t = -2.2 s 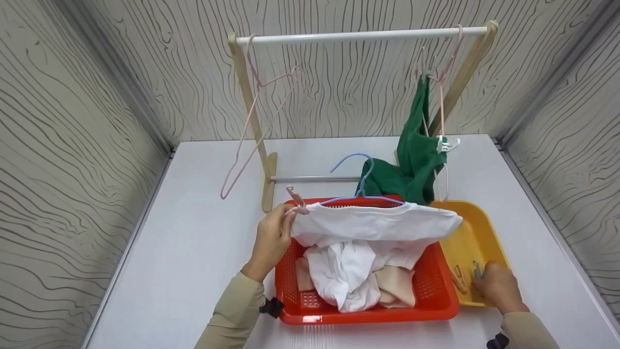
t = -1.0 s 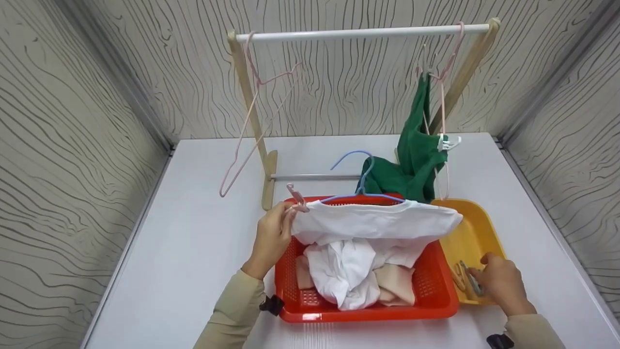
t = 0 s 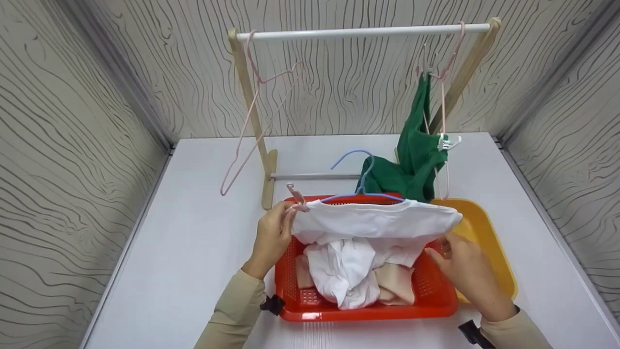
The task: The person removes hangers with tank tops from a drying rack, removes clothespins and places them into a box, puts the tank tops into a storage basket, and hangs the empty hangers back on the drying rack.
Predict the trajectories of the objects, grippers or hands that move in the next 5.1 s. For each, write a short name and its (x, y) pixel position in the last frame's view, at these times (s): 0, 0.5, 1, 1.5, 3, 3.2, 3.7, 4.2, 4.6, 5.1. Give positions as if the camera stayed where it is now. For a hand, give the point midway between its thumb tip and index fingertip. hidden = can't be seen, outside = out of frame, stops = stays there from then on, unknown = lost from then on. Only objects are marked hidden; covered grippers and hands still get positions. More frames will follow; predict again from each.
white tank top: (373, 225) (373, 224) (366, 224) (402, 221) (387, 226) stops
right hand: (440, 258) (401, 247) (376, 238) (350, 231) (303, 211) (302, 211) (303, 210) (303, 214) stops

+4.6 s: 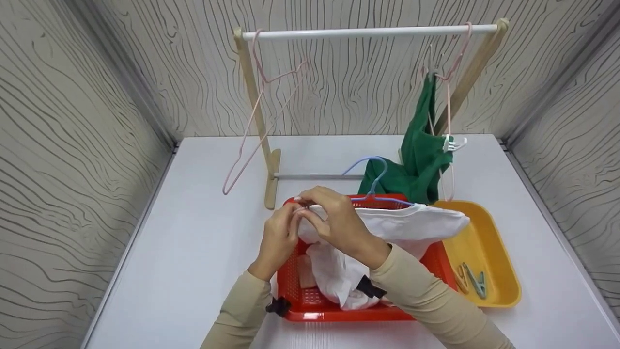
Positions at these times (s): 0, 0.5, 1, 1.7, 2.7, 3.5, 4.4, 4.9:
pink clothespin: (303, 203) (307, 207) (319, 220) (345, 238) (400, 234) (432, 235) (456, 240) (456, 241)
white tank top: (389, 227) (391, 227) (390, 227) (385, 220) (376, 226) stops
right hand: (305, 214) (307, 218) (318, 232) (345, 247) (401, 246) (433, 245) (455, 249) (457, 249)

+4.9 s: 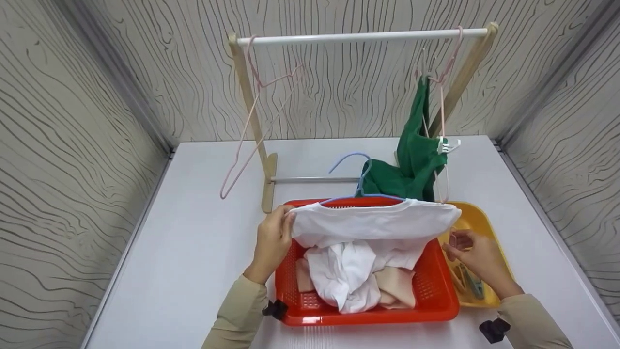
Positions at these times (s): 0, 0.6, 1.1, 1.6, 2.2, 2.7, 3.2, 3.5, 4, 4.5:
pink clothespin: (452, 241) (449, 244) (447, 245) (447, 249) stops
right hand: (453, 249) (454, 254) (453, 256) (454, 260) (455, 258) (460, 251) (466, 244) (469, 237) (453, 226) (441, 228)

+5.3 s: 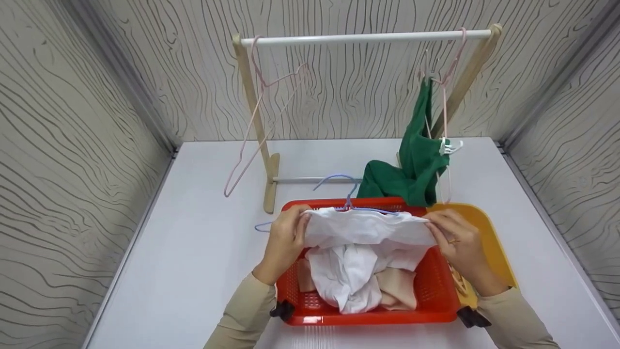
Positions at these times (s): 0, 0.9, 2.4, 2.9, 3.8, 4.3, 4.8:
white tank top: (368, 232) (374, 232) (368, 239) (361, 244) (360, 251) stops
blue wire hanger: (348, 207) (339, 203) (329, 197) (335, 201) (343, 208) (345, 211) (352, 216)
left hand: (319, 223) (310, 219) (302, 218) (307, 221) (316, 226) (317, 228) (323, 231)
right hand: (431, 232) (460, 228) (443, 256) (409, 276) (400, 282) (430, 249) (445, 243)

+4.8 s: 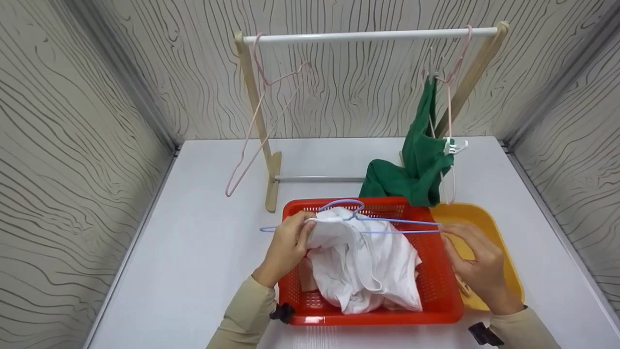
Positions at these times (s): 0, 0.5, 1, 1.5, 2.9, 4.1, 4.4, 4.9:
blue wire hanger: (355, 216) (358, 224) (356, 223) (367, 220) (430, 182) (374, 151) (370, 139) (366, 102)
left hand: (326, 231) (329, 234) (328, 232) (324, 229) (315, 232) (344, 270) (337, 261) (336, 256)
right hand: (449, 244) (445, 246) (448, 251) (461, 249) (541, 234) (461, 217) (450, 206) (439, 174)

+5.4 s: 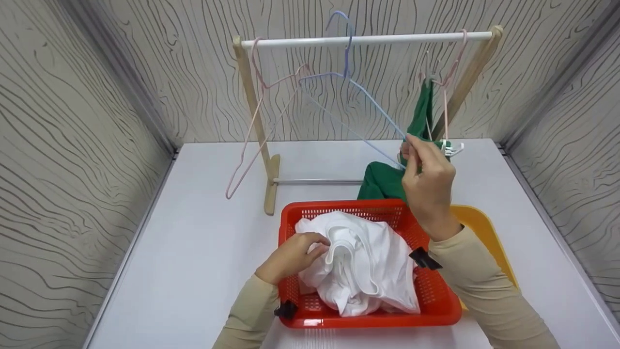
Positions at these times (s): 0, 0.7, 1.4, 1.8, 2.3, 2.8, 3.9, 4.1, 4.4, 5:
blue wire hanger: (346, 80) (338, 74) (312, 84) (295, 91) (283, 91) stops
left hand: (336, 256) (336, 258) (336, 258) (336, 259) (337, 255) (337, 250) (336, 234) (337, 234) (338, 233) (336, 226)
right hand: (412, 152) (392, 142) (366, 149) (349, 157) (340, 172) (348, 180) (399, 175) (412, 174) (425, 173) (464, 165)

